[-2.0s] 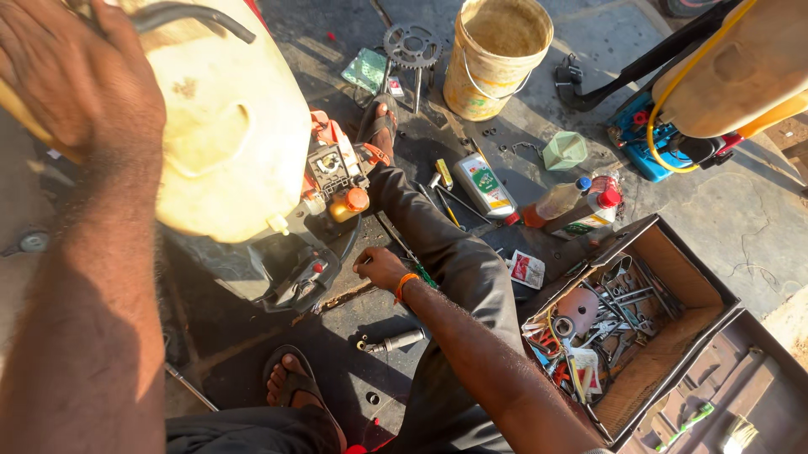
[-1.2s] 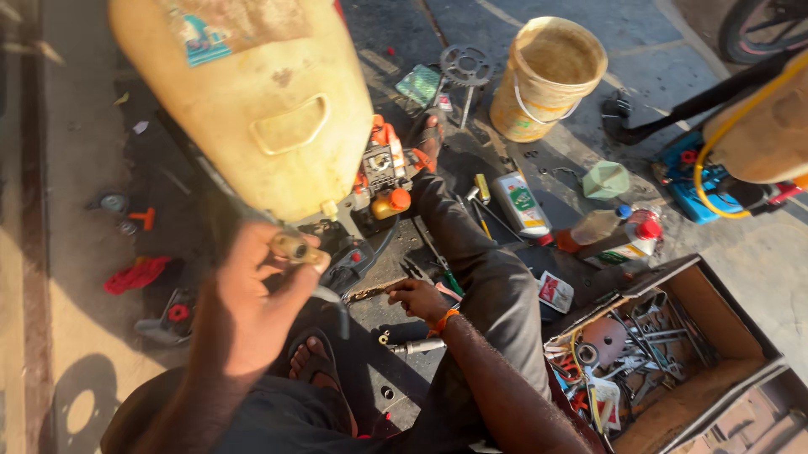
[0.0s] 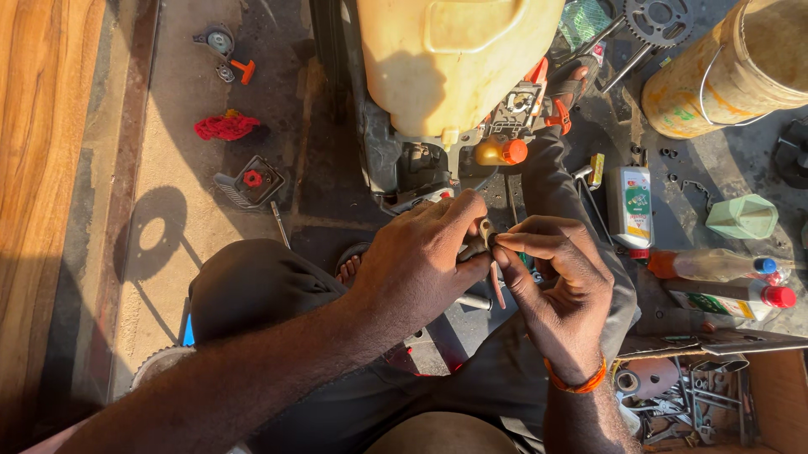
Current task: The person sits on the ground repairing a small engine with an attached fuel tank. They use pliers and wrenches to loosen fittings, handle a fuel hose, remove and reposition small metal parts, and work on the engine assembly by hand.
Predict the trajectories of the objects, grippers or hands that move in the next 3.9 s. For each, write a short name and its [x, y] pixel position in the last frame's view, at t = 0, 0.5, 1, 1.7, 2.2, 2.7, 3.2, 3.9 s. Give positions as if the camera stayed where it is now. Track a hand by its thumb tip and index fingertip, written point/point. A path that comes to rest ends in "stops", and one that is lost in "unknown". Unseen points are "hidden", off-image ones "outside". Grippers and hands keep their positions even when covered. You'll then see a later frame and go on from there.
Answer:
brass flange fitting with black hose: [486, 233] [490, 241] [484, 236] [475, 248] [479, 252] [446, 240] [450, 241] [462, 256]
left hand: [490, 264]/[475, 220] [490, 266]/[476, 219] [485, 260]/[468, 223] [466, 268]/[459, 227] [472, 271]/[463, 232] [452, 266]/[443, 230] [459, 264]/[446, 231] [450, 273]/[454, 232]
right hand: [496, 261]/[506, 240] [523, 264]/[531, 246] [488, 274]/[496, 247] [527, 247]/[519, 234] [502, 251]/[491, 248] [462, 258]/[471, 240] [457, 265]/[473, 243] [470, 264]/[465, 241]

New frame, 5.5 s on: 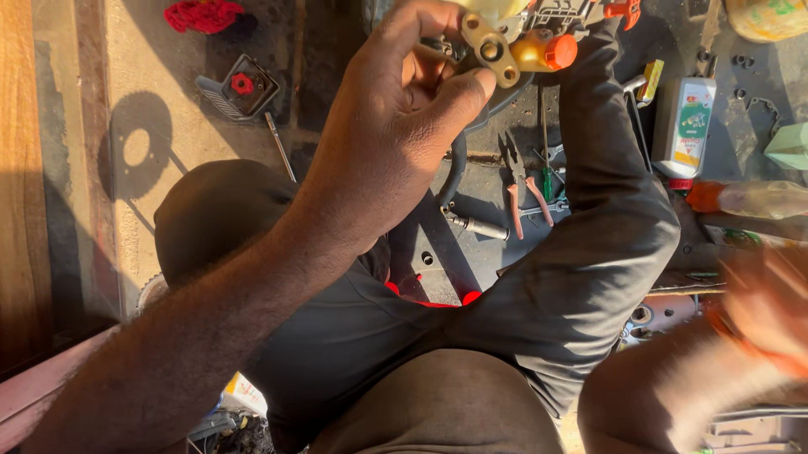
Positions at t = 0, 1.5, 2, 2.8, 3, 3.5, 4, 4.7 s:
brass flange fitting with black hose: [489, 50] [500, 80] [493, 94] [498, 128] [502, 131] [509, 129] [512, 146] [486, 164]
small round metal valve insert: hidden hidden [494, 160] [550, 163] [528, 141] hidden hidden hidden
left hand: [495, 75]/[485, 37] [500, 76]/[489, 63] [486, 77]/[491, 69] [496, 100]/[490, 109] [500, 102]/[494, 124] [516, 136]/[503, 125] [519, 141]/[509, 131] [500, 153]/[507, 162]
right hand: outside [471, 165]/[455, 158] [502, 171]/[493, 150] [545, 184]/[562, 150] [523, 165]/[541, 128] [512, 170]/[536, 112] [536, 151]/[494, 122] [519, 167]/[478, 148]

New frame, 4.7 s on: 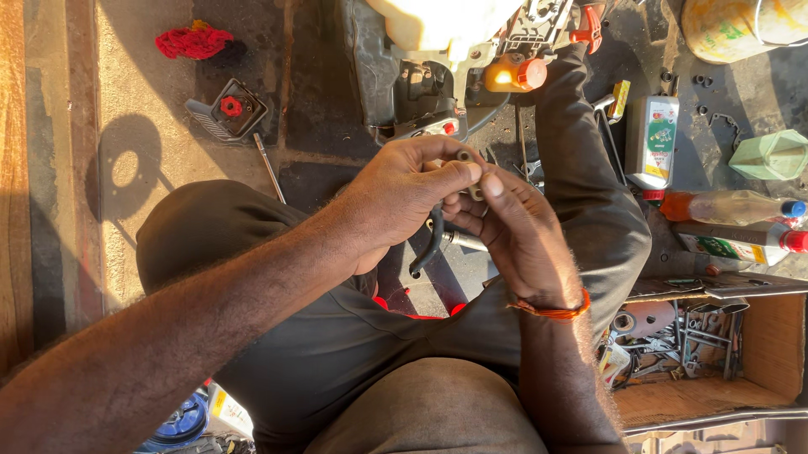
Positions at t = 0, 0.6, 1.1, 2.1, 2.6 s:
brass flange fitting with black hose: [466, 178] [421, 172] [409, 189] [438, 136] [437, 90]
left hand: [478, 167]/[485, 175] [422, 146]/[430, 159] [417, 164]/[414, 174] [413, 86]/[437, 109] [413, 72]/[441, 80]
right hand: [496, 180]/[459, 163] [446, 183]/[423, 174] [419, 207]/[414, 190] [448, 141]/[435, 135] [440, 84]/[428, 83]

